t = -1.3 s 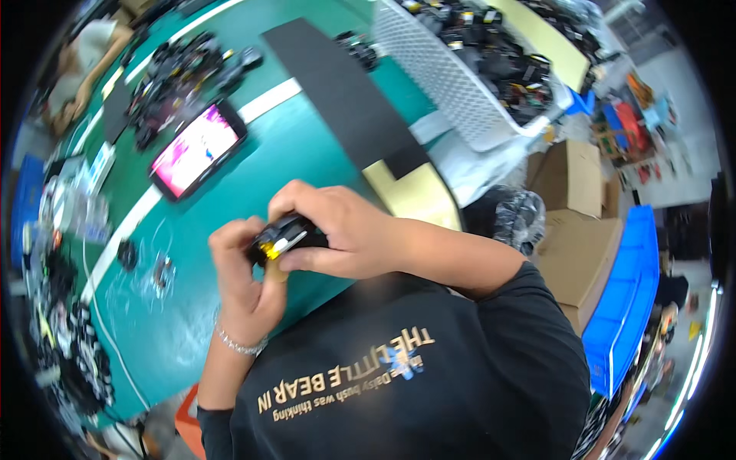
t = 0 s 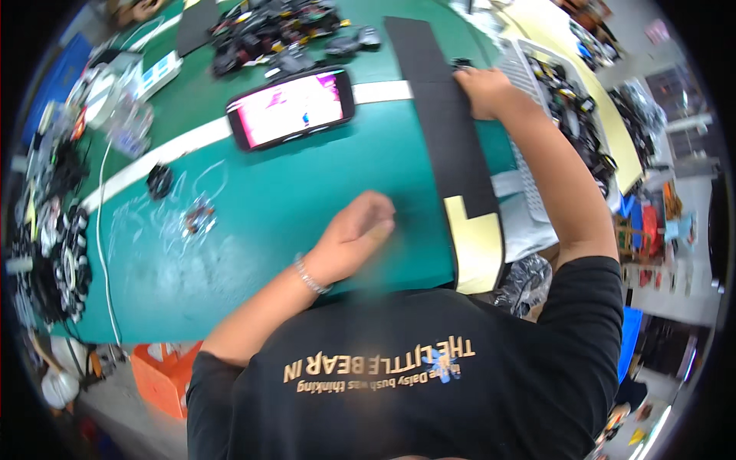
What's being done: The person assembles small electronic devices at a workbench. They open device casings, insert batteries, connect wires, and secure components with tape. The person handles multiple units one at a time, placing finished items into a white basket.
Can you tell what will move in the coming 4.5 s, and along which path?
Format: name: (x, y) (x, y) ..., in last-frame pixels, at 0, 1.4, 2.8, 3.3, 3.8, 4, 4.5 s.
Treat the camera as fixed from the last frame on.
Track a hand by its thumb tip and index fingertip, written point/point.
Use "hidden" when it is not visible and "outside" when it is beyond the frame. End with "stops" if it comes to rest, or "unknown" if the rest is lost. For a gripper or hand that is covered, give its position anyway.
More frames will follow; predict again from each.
black device with yellow-taped battery fitted: (462, 69) (487, 44) hidden hidden hidden hidden hidden
open black device casing with rounded cover: (470, 73) (470, 73) (477, 67) (468, 24) (414, 198) (404, 204) (355, 218)
left hand: (390, 224)/(389, 216) (386, 220)/(386, 216) (465, 75)/(465, 64) (479, 36)/(467, 26) (363, 215)/(402, 206) (369, 243)/(377, 200) (323, 197)/(346, 191)
right hand: (478, 103)/(460, 76) (494, 53)/(495, 46) (523, 76)/(526, 76) (521, 49)/(527, 39) (438, 175)/(406, 156) (413, 196)/(408, 174) (363, 241)/(370, 220)

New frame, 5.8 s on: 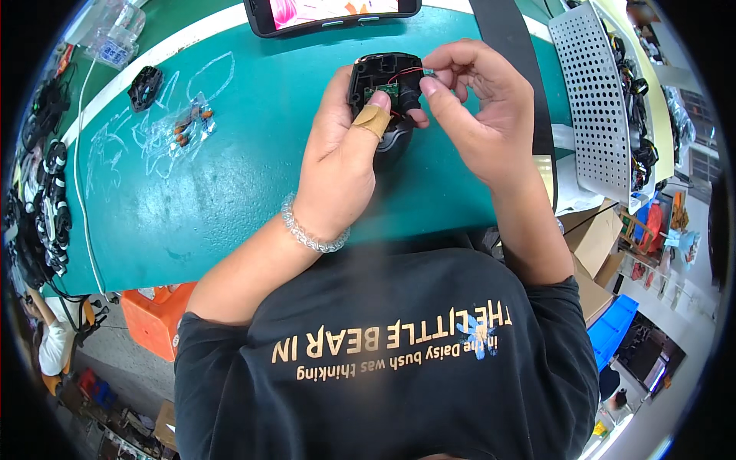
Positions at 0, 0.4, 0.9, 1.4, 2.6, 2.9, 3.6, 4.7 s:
open black device casing with rounded cover: (389, 101) (385, 100) (391, 102) (386, 96) (390, 104) (391, 103) (398, 103) (409, 118)
left hand: (386, 91)/(401, 73) (385, 94)/(399, 72) (388, 99)/(399, 73) (376, 97)/(384, 69) (393, 104)/(406, 74) (393, 104)/(407, 73) (397, 110)/(408, 78) (408, 120)/(421, 105)
right hand: (427, 88)/(431, 72) (437, 70)/(431, 74) (435, 99)/(417, 89) (412, 113)/(412, 98) (413, 90)/(417, 74) (418, 80)/(410, 62) (409, 86)/(405, 69) (422, 104)/(432, 87)

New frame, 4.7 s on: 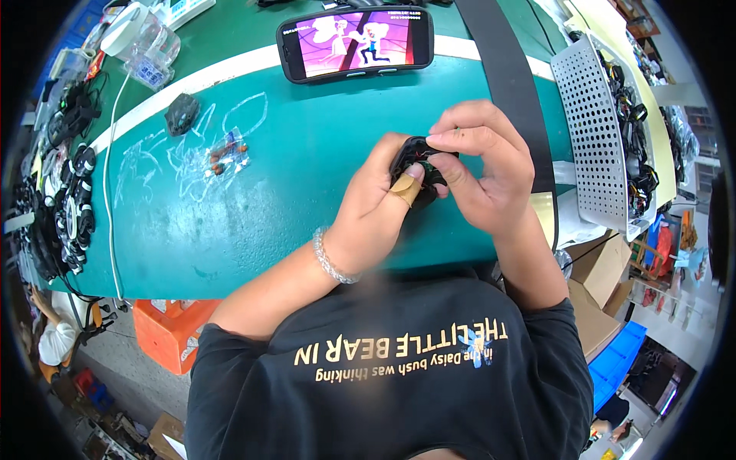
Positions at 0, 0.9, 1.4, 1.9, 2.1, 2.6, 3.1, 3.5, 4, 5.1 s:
open black device casing with rounded cover: (421, 167) (432, 171) (421, 164) (413, 159) (413, 162) (422, 166) (428, 171) (436, 179) (423, 169) (434, 183)
left hand: (420, 168)/(431, 154) (429, 175)/(441, 163) (422, 167)/(432, 155) (413, 167)/(423, 146) (415, 171)/(425, 153) (420, 165)/(423, 158) (417, 182)/(414, 164) (422, 191)/(421, 172) (425, 166)/(422, 159) (428, 193)/(422, 164)
right hand: (432, 155)/(440, 141) (445, 165)/(442, 154) (432, 151)/(438, 135) (412, 145)/(421, 129) (414, 147)/(422, 132) (425, 155)/(427, 143) (441, 165)/(429, 155) (446, 175)/(436, 163) (425, 157)/(439, 145) (433, 188)/(442, 161)

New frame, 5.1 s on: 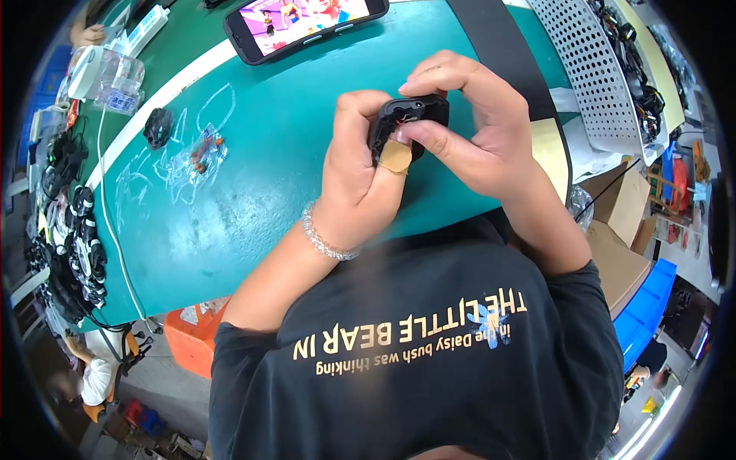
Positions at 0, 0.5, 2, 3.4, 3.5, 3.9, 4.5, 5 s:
open black device casing with rounded cover: (408, 123) (417, 139) (341, 111) (387, 73) (382, 73) (403, 103) (428, 111) (412, 121)
left hand: (406, 136)/(391, 107) (410, 150)/(413, 128) (314, 87)/(338, 70) (367, 95)/(359, 65) (368, 95)/(354, 64) (403, 114)/(395, 82) (380, 112)/(377, 76) (339, 94)/(350, 61)
right hand: (408, 128)/(409, 96) (425, 139)/(417, 125) (389, 141)/(414, 71) (442, 96)/(432, 31) (440, 107)/(426, 44) (405, 104)/(396, 58) (419, 88)/(424, 77) (398, 100)/(399, 74)

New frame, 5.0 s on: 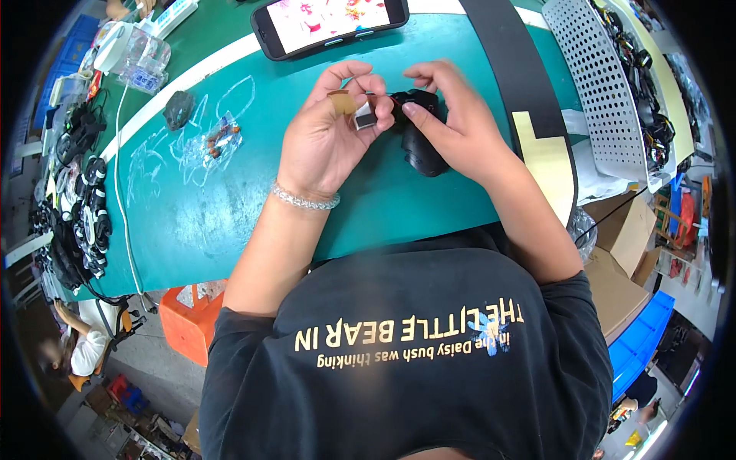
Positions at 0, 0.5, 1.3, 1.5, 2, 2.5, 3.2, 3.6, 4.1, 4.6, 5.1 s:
open black device casing with rounded cover: (422, 129) (413, 142) stops
small silver battery with yellow tape: (365, 113) (379, 108) (411, 114) (411, 116) (412, 115) (393, 111) (394, 110) (394, 110) (374, 95) (360, 86) (352, 79)
small black foam tape strip: hidden hidden hidden hidden hidden (547, 129) (547, 122) (547, 121) (478, 91) (363, 122) (396, 113)
left hand: (355, 96)/(368, 66) (318, 78)/(372, 65) (410, 125)/(410, 109) (408, 128)/(408, 110) (402, 131)/(407, 112) (398, 122)/(392, 109) (398, 119)/(391, 107) (398, 118)/(392, 109) (381, 100)/(372, 90) (370, 90)/(354, 91) (361, 86)/(343, 82)
right hand: (410, 107)/(413, 82) (394, 123)/(398, 107) (426, 115)/(420, 100) (424, 113)/(420, 100) (418, 119)/(418, 100) (548, 138)/(548, 117) (538, 129)/(539, 121) (552, 104)/(547, 100) (511, 90)/(493, 77) (383, 146)/(372, 132) (388, 116)/(394, 104)

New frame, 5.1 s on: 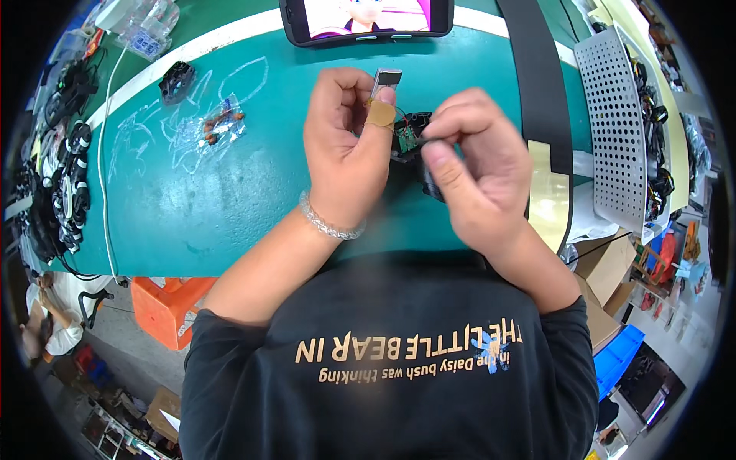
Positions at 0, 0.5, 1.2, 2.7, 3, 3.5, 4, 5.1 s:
small silver battery with yellow tape: (385, 86) (404, 98) (412, 101) (420, 95) (423, 112) (430, 166) (429, 202) (436, 103)
small black foam tape strip: (435, 140) (417, 98) (424, 103) (436, 98) (434, 121) (431, 182) (422, 205) (450, 107)
left hand: (394, 97)/(375, 88) (408, 113)/(388, 96) (410, 119)/(393, 100) (409, 114)/(403, 86) (410, 115)/(414, 93) (410, 162)/(428, 149) (410, 186)/(446, 175) (410, 110)/(410, 109)
right hand: (425, 141)/(435, 130) (425, 104)/(426, 97) (430, 104)/(435, 101) (447, 106)/(448, 94) (444, 125)/(442, 106) (443, 199)/(418, 140) (432, 237)/(423, 188) (439, 108)/(440, 97)

